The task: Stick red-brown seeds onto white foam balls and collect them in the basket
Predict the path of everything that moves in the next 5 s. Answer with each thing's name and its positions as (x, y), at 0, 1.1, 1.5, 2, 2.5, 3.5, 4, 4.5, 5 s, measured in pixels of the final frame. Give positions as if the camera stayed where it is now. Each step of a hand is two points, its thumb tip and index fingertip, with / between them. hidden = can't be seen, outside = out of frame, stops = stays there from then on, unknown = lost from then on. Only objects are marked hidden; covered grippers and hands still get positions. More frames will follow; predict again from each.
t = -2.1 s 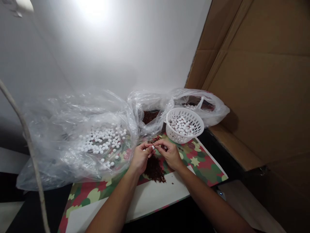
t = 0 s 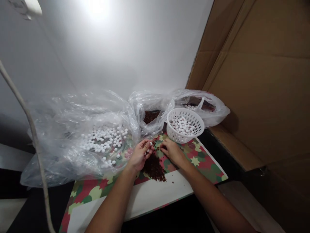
white foam ball: (151, 144) (155, 146) (155, 147) (168, 143) (168, 144) (167, 147) (167, 147) hidden hidden
white foam ball: hidden hidden hidden hidden (153, 145) (154, 146) (155, 146) (167, 143) (166, 144)
left hand: (152, 142)/(152, 143) (157, 146)/(157, 144) (156, 147)/(157, 145) (154, 145)/(151, 145) stops
right hand: (161, 148)/(161, 148) (158, 147)/(158, 148) (157, 147)/(158, 146) (162, 143)/(160, 141) (161, 147)/(160, 148) (157, 147)/(157, 148) (156, 147)/(157, 145) (161, 142)/(160, 141) (160, 148)/(158, 149)

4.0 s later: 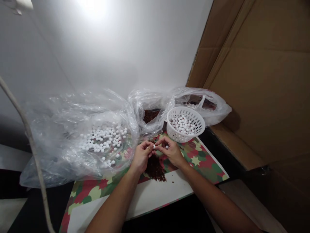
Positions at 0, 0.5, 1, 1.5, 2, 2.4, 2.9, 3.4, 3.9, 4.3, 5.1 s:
handful of white foam balls: hidden hidden hidden hidden hidden hidden hidden hidden hidden (100, 133) (145, 148)
white foam ball: (154, 146) (166, 143) (165, 144) (164, 145) (164, 146) (162, 147) hidden hidden hidden hidden hidden
left hand: (155, 145)/(153, 146) (153, 144)/(152, 141) (153, 143)/(150, 144) (157, 147)/(154, 146) (156, 146)/(154, 147) (156, 146)/(152, 147) (154, 144)/(151, 142) (109, 139)/(113, 133) (108, 136)/(102, 136) (103, 134)/(104, 132) (150, 139)/(153, 135)
right hand: (156, 147)/(157, 145) (160, 142)/(160, 141) (159, 148)/(157, 148) (158, 145)/(157, 145) (158, 146)/(155, 146) (157, 147)/(154, 146) (156, 145)/(154, 143) (177, 118)/(175, 117) (162, 138)/(155, 135) (157, 139)/(155, 140) (158, 140)/(157, 140)

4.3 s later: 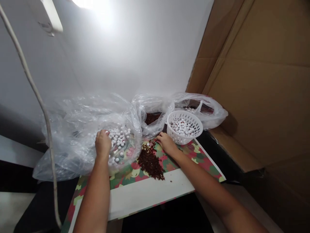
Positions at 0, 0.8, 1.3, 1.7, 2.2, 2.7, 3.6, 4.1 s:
handful of white foam balls: (106, 133) (146, 148) (148, 147) (147, 146) (148, 148) stops
white foam ball: hidden (144, 156) (145, 169) stops
left hand: (109, 133)/(109, 132) (152, 139)/(154, 136) (152, 139)/(152, 140) (153, 140)/(153, 140) (154, 141)/(154, 142) (156, 141)/(155, 143) (150, 139)/(151, 141) (153, 142)/(150, 144)

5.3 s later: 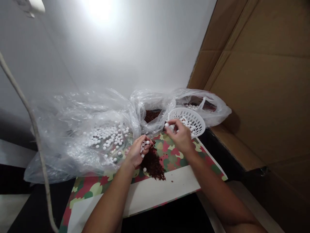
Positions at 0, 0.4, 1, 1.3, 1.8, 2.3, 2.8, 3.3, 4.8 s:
white foam ball: hidden (147, 139) (149, 140) (150, 140) (151, 141) (152, 143) (160, 137) hidden hidden
left hand: (148, 136)/(148, 140) (148, 138)/(148, 138) (150, 139)/(150, 141) (151, 141)/(150, 140) (152, 141)/(151, 140) (153, 142)/(152, 143) (150, 136)/(151, 140) (149, 139)/(151, 139) (152, 141)/(152, 140)
right hand: (167, 127)/(167, 124) (159, 139)/(155, 139) (154, 146)/(153, 144) (155, 145)/(158, 144) (156, 144)/(156, 143) (154, 143)/(155, 143) (158, 140)/(156, 138) (160, 145)/(160, 146) (158, 141)/(155, 140)

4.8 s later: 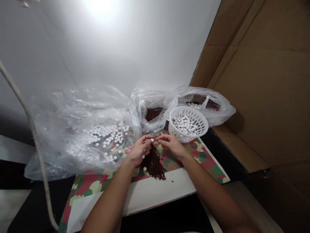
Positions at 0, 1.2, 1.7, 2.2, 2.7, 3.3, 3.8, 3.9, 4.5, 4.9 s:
left hand: (153, 140)/(153, 139) (155, 142)/(156, 143) (149, 136)/(150, 137) (145, 135)/(149, 135) (146, 137)/(149, 138) (151, 140)/(153, 139) (154, 140)/(154, 138) (154, 141)/(153, 140) (155, 142)/(153, 142) (149, 136)/(150, 139)
right hand: (158, 140)/(156, 139) (156, 142)/(156, 138) (180, 120)/(178, 115) (145, 148)/(144, 145) (147, 168)/(146, 164) (158, 145)/(157, 145) (159, 141)/(159, 140) (158, 142)/(157, 142) (156, 142)/(158, 140) (160, 137)/(158, 135)

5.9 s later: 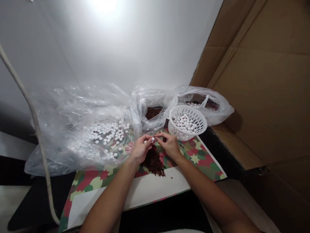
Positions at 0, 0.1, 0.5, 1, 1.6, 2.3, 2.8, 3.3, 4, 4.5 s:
white foam ball: (153, 139) (152, 138) (151, 139) (165, 137) (165, 139) (164, 141) (163, 140) (163, 139) (162, 139) (164, 146)
white foam ball: hidden hidden hidden (149, 137) (150, 135) (153, 138) (155, 139) (156, 139) (157, 140) hidden
left hand: (154, 139)/(152, 139) (154, 138)/(152, 139) (153, 138)/(150, 139) (150, 133)/(152, 134) (151, 135)/(152, 133) (154, 139)/(154, 137) (156, 139)/(156, 137) (155, 140)/(157, 138) (156, 139)/(153, 135) (153, 138)/(155, 140)
right hand: (156, 138)/(154, 137) (156, 139)/(154, 137) (154, 141)/(151, 139) (159, 137)/(157, 136) (159, 144)/(158, 145) (156, 141)/(156, 142) (156, 141)/(157, 142) (156, 140)/(158, 142) (155, 142)/(154, 136) (161, 150)/(159, 150)

